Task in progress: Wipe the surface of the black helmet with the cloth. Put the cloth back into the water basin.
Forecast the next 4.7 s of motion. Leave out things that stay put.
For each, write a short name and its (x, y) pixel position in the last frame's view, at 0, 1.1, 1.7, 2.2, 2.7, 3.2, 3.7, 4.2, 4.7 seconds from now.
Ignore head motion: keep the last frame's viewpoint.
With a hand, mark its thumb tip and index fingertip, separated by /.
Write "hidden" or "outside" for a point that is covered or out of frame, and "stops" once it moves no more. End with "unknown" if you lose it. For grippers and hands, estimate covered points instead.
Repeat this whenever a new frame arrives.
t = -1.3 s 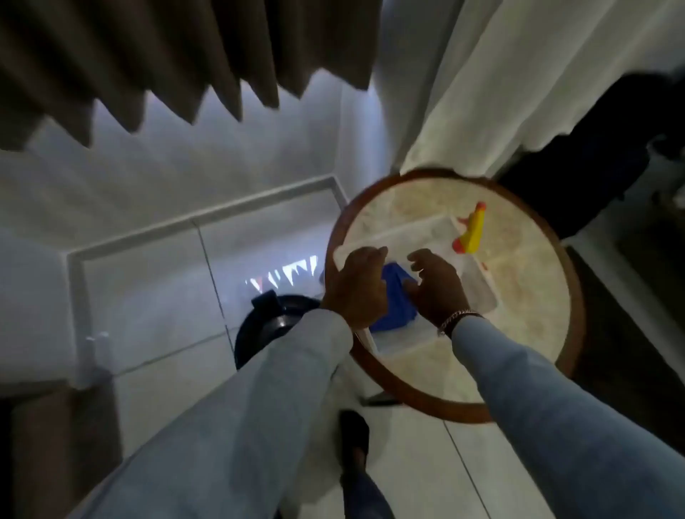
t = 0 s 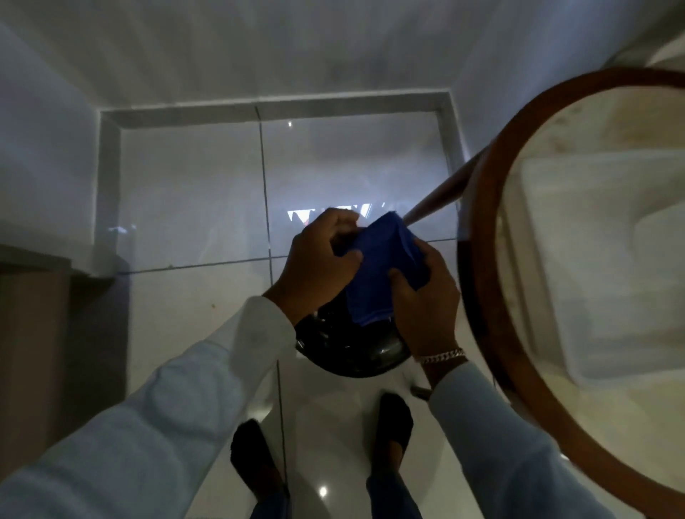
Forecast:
blue cloth: (381, 265) (336, 284) (351, 319) (366, 311) (365, 340) (362, 282) (382, 316) (444, 306) (650, 252)
left hand: (356, 255)/(360, 222) (311, 339)/(329, 255) (310, 336)/(328, 253) (307, 315)/(362, 242) (307, 317)/(363, 244) (306, 315)/(363, 241) (357, 315)/(354, 280) (422, 286)/(415, 266) (625, 227)/(599, 178)
right hand: (393, 270)/(410, 239) (310, 304)/(326, 273) (337, 350)/(341, 318) (342, 327)/(353, 300) (360, 373)/(348, 347) (338, 306)/(347, 280) (384, 319)/(424, 298) (453, 313)/(485, 289) (609, 260)/(623, 254)

